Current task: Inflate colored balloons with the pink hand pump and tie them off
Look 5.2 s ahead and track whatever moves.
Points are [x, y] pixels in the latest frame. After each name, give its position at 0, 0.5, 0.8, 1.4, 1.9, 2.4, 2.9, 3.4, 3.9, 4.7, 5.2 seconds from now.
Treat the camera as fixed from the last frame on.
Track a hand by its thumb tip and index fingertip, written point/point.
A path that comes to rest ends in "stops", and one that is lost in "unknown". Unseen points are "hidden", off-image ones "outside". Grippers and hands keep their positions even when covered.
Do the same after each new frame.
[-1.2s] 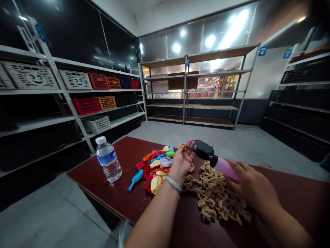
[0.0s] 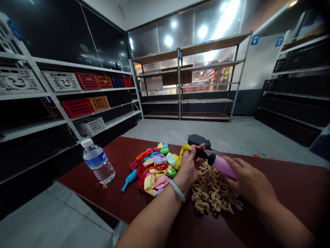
yellow balloon with brown print: [185, 150] [177, 154] [172, 152] [159, 151] [170, 150] [160, 148] [161, 146] [159, 150] [148, 146] [142, 146] [165, 150]
pink hand pump with black nozzle: [227, 167] [220, 173] [215, 178] [230, 181] [227, 179] [217, 174] [222, 176] [216, 168] [232, 166] [233, 164] [227, 174]
left hand: [195, 146]/[196, 147] [184, 143]/[190, 153] [178, 141]/[183, 153] [171, 136]/[173, 147] [188, 144]/[193, 156] [174, 140]/[182, 153] [178, 142]/[186, 154] [180, 141]/[187, 154] [167, 137]/[174, 149] [163, 135]/[170, 147] [184, 144]/[192, 157]
right hand: [226, 172]/[224, 157] [215, 176]/[212, 158] [211, 177]/[202, 160] [230, 184]/[222, 162] [223, 180]/[215, 159] [212, 176]/[208, 157] [216, 176]/[212, 157] [201, 163]/[206, 158] [215, 163]/[217, 156] [217, 162]/[218, 154] [207, 168]/[209, 162]

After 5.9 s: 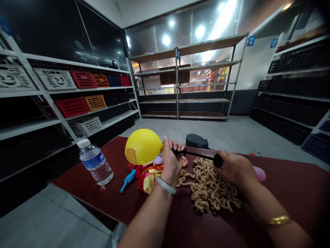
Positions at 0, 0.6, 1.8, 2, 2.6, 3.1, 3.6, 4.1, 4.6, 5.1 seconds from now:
yellow balloon with brown print: [144, 147] [159, 143] [140, 148] [138, 146] [159, 147] [139, 143] [160, 147] [140, 142] [161, 143] [140, 141]
pink hand pump with black nozzle: [233, 166] [225, 171] [228, 169] [236, 172] [226, 175] [237, 167] [228, 176] [237, 169] [228, 175] [239, 169]
left hand: [165, 136]/[171, 148] [182, 142]/[188, 155] [166, 137]/[174, 150] [163, 136]/[170, 148] [186, 145]/[195, 158] [167, 136]/[173, 149] [189, 146]/[196, 160] [166, 137]/[173, 149] [190, 145]/[195, 159] [168, 137]/[173, 149]
right hand: [216, 163]/[216, 155] [205, 167]/[205, 157] [210, 168]/[208, 156] [216, 169]/[213, 156] [205, 167]/[205, 159] [216, 163]/[218, 157] [205, 168]/[205, 161] [216, 164]/[216, 157] [205, 168]/[205, 161] [217, 164]/[218, 157]

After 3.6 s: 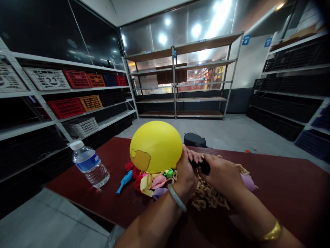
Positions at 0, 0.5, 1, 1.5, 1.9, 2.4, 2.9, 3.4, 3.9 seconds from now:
yellow balloon with brown print: [156, 147] [135, 142] [157, 143] [135, 142] [158, 145] [132, 140] [159, 144] [135, 143] [150, 140]
pink hand pump with black nozzle: [224, 174] [233, 167] [224, 173] [235, 167] [228, 174] [233, 165] [226, 175] [228, 167] [231, 170]
left hand: [185, 145]/[192, 159] [162, 137]/[169, 149] [186, 144]/[191, 158] [164, 137]/[169, 149] [187, 145]/[193, 159] [162, 136]/[168, 148] [184, 145]/[191, 157] [168, 137]/[173, 149] [176, 140]/[182, 152]
right hand: [202, 167]/[202, 160] [213, 162]/[213, 155] [202, 167]/[201, 160] [214, 162]/[214, 155] [205, 165]/[205, 160] [213, 162]/[213, 153] [205, 166]/[206, 160] [209, 163]/[209, 154] [209, 163]/[211, 157]

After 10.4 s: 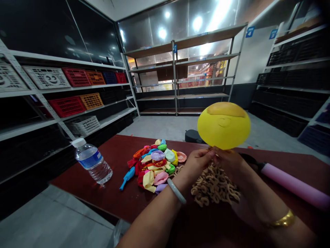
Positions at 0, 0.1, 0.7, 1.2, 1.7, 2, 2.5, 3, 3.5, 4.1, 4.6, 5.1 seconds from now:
yellow balloon with brown print: [224, 126] [242, 130] [188, 121] [197, 126] [205, 132] [207, 135] [209, 132] [202, 131] [206, 125] [216, 128] [208, 128] [206, 134]
tan rope: [214, 184] [214, 184] [213, 178] [222, 177] [220, 182] [218, 183] [217, 181] [213, 181] stops
left hand: [215, 151]/[216, 161] [207, 146]/[207, 154] [191, 139]/[190, 143] [194, 141]/[193, 144] [204, 145]/[204, 152] [206, 148]/[207, 153] [206, 149]/[207, 151] [203, 146]/[201, 152] [214, 158]/[211, 157] [198, 143]/[198, 151] [205, 147]/[207, 154] [207, 152]/[209, 158]
right hand: [214, 148]/[212, 149] [212, 150]/[210, 149] [215, 165]/[212, 165] [244, 135]/[240, 143] [212, 157]/[207, 158] [209, 156]/[203, 155] [211, 152]/[207, 149] [206, 144]/[206, 151] [204, 161]/[200, 157] [203, 155]/[201, 158] [208, 158]/[204, 155] [210, 153]/[210, 153]

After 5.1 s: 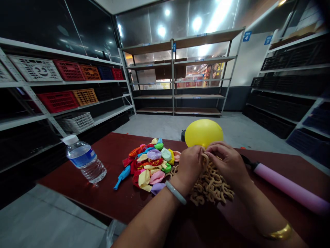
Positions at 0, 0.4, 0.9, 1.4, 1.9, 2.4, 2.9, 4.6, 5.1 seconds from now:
yellow balloon with brown print: [204, 134] [204, 135] [205, 132] [203, 132] [207, 129] [203, 132] [203, 133] [206, 121] [185, 128]
tan rope: [210, 183] [211, 182] [212, 183] [212, 182] [212, 182] [212, 182] [214, 182] [210, 181] [209, 176]
left hand: [204, 152]/[205, 158] [206, 149]/[210, 154] [208, 150]/[214, 155] [210, 154]/[213, 155] [208, 151]/[210, 156] [210, 155]/[209, 162] [210, 157]/[208, 163] [208, 153]/[208, 150] [171, 135]/[174, 135]
right hand: [207, 153]/[207, 153] [210, 149]/[211, 151] [211, 150]/[211, 151] [211, 148]/[213, 151] [211, 152]/[211, 150] [212, 153]/[211, 152] [211, 155]/[214, 157] [209, 140]/[208, 143] [190, 131]/[194, 136]

